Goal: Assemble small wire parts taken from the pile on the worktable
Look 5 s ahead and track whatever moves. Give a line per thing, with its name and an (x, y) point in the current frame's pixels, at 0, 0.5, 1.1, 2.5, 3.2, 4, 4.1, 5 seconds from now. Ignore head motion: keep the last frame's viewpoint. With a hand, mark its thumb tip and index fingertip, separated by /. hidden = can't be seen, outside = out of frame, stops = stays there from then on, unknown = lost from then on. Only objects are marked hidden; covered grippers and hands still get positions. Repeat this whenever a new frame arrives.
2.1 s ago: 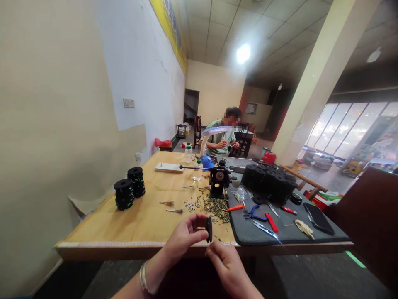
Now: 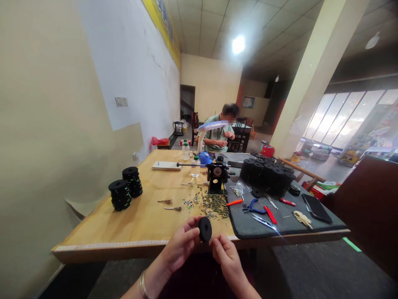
black foam line spool: (205, 229) (204, 231) (205, 255) (208, 248) (212, 251) (212, 251) (216, 255) (217, 256)
left hand: (200, 230)/(204, 219) (208, 236)/(204, 226) (203, 248)/(208, 246) (216, 250)/(212, 250) (209, 247)/(211, 246) (218, 256)/(214, 249) (217, 258)/(215, 246) (218, 259)/(217, 247)
right hand: (214, 238)/(212, 248) (212, 241)/(211, 250) (214, 245)/(214, 249) (214, 254)/(210, 252) (223, 247)/(220, 256) (220, 250)/(216, 255) (222, 246)/(218, 252) (220, 251)/(218, 256)

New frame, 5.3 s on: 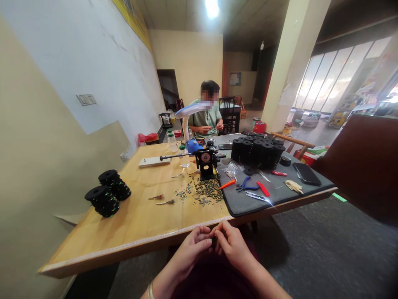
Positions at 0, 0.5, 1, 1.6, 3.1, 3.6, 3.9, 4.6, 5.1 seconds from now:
black foam line spool: (212, 243) (210, 246) (212, 249) (213, 247) (207, 247) (192, 246) (183, 247) (173, 247) (174, 247)
left hand: (213, 240)/(211, 233) (213, 236)/(212, 236) (215, 241)/(212, 242) (213, 241)/(211, 241) (207, 246)/(205, 238) (193, 243)/(192, 235) (183, 243)/(184, 237) (175, 245)/(175, 238) (174, 246)/(175, 237)
right hand: (215, 230)/(213, 237) (216, 237)/(212, 242) (214, 236)/(214, 243) (216, 235)/(214, 240) (221, 226)/(219, 234) (209, 212)/(207, 212) (195, 204)/(193, 204) (184, 199)/(184, 201) (183, 200)/(183, 201)

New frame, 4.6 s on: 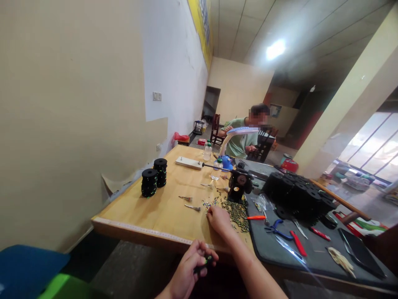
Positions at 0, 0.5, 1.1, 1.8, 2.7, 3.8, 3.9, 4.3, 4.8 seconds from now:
black foam line spool: (203, 263) (204, 264) (203, 263) (208, 260) (207, 260) (207, 261) stops
left hand: (205, 262)/(205, 253) (205, 263)/(205, 253) (204, 261)/(205, 253) (206, 262)/(208, 251) (210, 265)/(211, 252) stops
right hand: (210, 214)/(209, 215) (209, 214)/(209, 215) (208, 212)/(207, 213) (217, 251)/(217, 260) (217, 257)/(219, 266) (215, 259)/(217, 267) (215, 259)/(216, 266) (219, 253)/(216, 255) (217, 254)/(216, 259)

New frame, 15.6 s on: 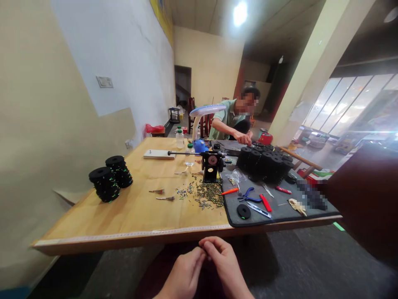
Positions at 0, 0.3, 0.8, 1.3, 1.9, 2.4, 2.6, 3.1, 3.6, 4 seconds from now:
wire bundle with reddish beads: (158, 192) (158, 192) (158, 192) (158, 192) (158, 192) (158, 192) (160, 188) (179, 237) (193, 253) (193, 258)
left hand: (206, 255)/(209, 268) (205, 261)/(208, 275) (205, 266)/(211, 260) (208, 241)/(206, 245) (192, 229)/(190, 235) (153, 192)/(161, 186) (156, 189)/(162, 188) (186, 239)/(181, 242) (202, 256)/(193, 260) (202, 261)/(194, 264)
right hand: (203, 242)/(199, 245) (211, 234)/(207, 241) (218, 225)/(214, 231) (202, 244)/(202, 259) (201, 248)/(202, 257) unknown

